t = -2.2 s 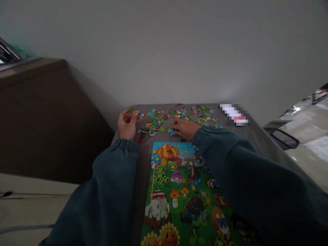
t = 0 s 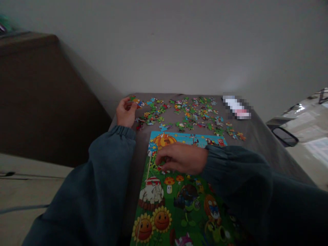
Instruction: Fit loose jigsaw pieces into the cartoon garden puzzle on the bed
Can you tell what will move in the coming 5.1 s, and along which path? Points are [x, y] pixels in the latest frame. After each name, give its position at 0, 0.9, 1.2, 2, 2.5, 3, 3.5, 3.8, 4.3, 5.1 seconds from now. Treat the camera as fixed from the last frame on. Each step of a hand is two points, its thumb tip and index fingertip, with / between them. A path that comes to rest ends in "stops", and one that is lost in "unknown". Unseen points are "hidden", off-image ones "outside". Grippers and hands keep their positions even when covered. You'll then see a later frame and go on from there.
red and white striped jigsaw piece: [160, 169] [150, 181] hidden hidden hidden [151, 181] stops
right hand: [161, 170]/[158, 169] [146, 186]/[147, 177] [144, 185]/[148, 175] [142, 192]/[151, 175] [146, 184]/[152, 169] [162, 191]/[158, 176] [163, 203]/[155, 182] [163, 201]/[158, 184] [161, 188]/[154, 181] [162, 192]/[151, 176]

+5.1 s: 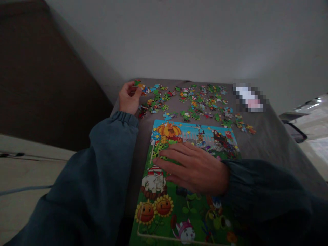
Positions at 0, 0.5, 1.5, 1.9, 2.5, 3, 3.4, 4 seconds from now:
orange, blue and green jigsaw piece: [141, 87] [145, 89] [205, 138] [206, 136] stops
left hand: [142, 87]/[136, 84] [147, 89]/[141, 86] [203, 142]/[198, 132] [200, 135]/[196, 129] [199, 136]/[196, 129] [198, 134]/[195, 127] [198, 134]/[195, 128] [198, 132]/[194, 126]
right hand: [164, 180]/[153, 164] [189, 151]/[178, 137] [205, 142]/[206, 146] [205, 137]/[207, 142] [204, 140]/[206, 144] [204, 139]/[205, 143] [204, 140]/[204, 145] [207, 136]/[204, 142]

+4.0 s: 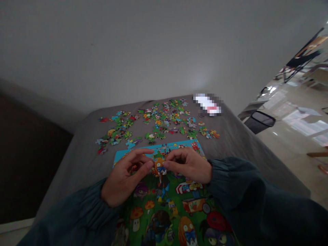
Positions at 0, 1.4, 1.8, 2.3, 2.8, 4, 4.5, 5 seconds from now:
orange, blue and green jigsaw piece: [159, 165] [190, 228] stops
orange and green jigsaw piece: hidden hidden hidden hidden hidden [155, 122] [156, 122] [176, 139]
left hand: [153, 162]/[153, 154] [165, 222]/[177, 181] [161, 215]/[162, 202] [160, 219]/[159, 203] [140, 159]/[140, 155] [159, 125]/[152, 123] [161, 124]/[153, 123] [185, 151]/[174, 138]
right hand: [160, 166]/[166, 170] [193, 222]/[208, 225] [189, 224]/[201, 214] [183, 232]/[177, 211] [172, 182]/[172, 179] [182, 137]/[178, 137] [181, 138]/[178, 138] [176, 138]/[178, 141]

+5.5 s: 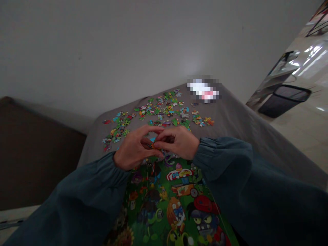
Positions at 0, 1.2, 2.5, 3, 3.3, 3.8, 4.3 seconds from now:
orange and green jigsaw piece: [152, 146] [123, 154] [118, 149] [119, 152] [124, 153] [134, 156] [133, 154]
orange and green jigsaw piece: hidden hidden [137, 114] [132, 153] [136, 156] [142, 158] [141, 150]
small sky-blue jigsaw piece: [153, 139] [145, 125] hidden hidden hidden hidden hidden
left hand: [167, 156]/[164, 132] [128, 154]/[132, 138] [124, 148]/[125, 137] [128, 151]/[123, 146] [130, 154]/[129, 147] [133, 154]/[140, 147] [136, 159]/[136, 143]
right hand: [154, 147]/[155, 146] [144, 126]/[145, 127] [139, 117]/[140, 114] [128, 163]/[136, 161] [136, 161]/[146, 165] [143, 161]/[149, 167] [139, 156]/[148, 159]

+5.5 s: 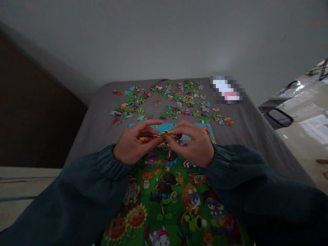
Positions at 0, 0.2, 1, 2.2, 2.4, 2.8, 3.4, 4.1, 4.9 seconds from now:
orange and green jigsaw piece: [159, 137] [159, 136] [147, 173] [147, 173] [149, 172] [150, 172] [150, 173] hidden hidden
orange and green jigsaw piece: [169, 135] [169, 136] [161, 175] [160, 171] [160, 171] [161, 169] [161, 170] [160, 170] [159, 173]
left hand: [165, 142]/[163, 125] [163, 141]/[162, 125] [153, 182]/[159, 163] [147, 229]/[150, 182] [155, 228]/[156, 182] [157, 225]/[156, 181] [158, 213]/[159, 177] [155, 211]/[154, 175] [148, 212]/[156, 183]
right hand: [168, 137]/[167, 140] [169, 139]/[166, 140] [157, 181]/[160, 184] [176, 194]/[172, 172] [176, 197]/[173, 176] [167, 198]/[167, 180] [165, 194]/[167, 182] [164, 190]/[167, 178] [164, 198]/[161, 179]

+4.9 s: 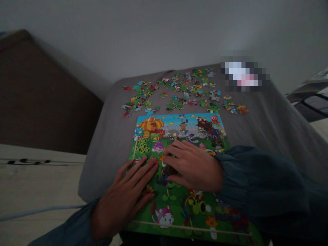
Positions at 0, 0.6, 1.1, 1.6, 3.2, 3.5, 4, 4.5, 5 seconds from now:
left hand: [154, 191]/[160, 167] [154, 192]/[161, 168] [145, 198]/[148, 166] [128, 226]/[127, 186] [250, 178]/[240, 171] [166, 96]/[168, 99] [153, 112]/[156, 110] [156, 142]/[160, 114] [148, 165]/[166, 123]
right hand: [168, 181]/[166, 165] [168, 183]/[168, 168] [166, 185]/[164, 172] [170, 192]/[168, 177] [165, 167]/[161, 164] [171, 158]/[162, 150] [166, 176]/[156, 161] [166, 179]/[156, 162] [168, 183]/[156, 161]

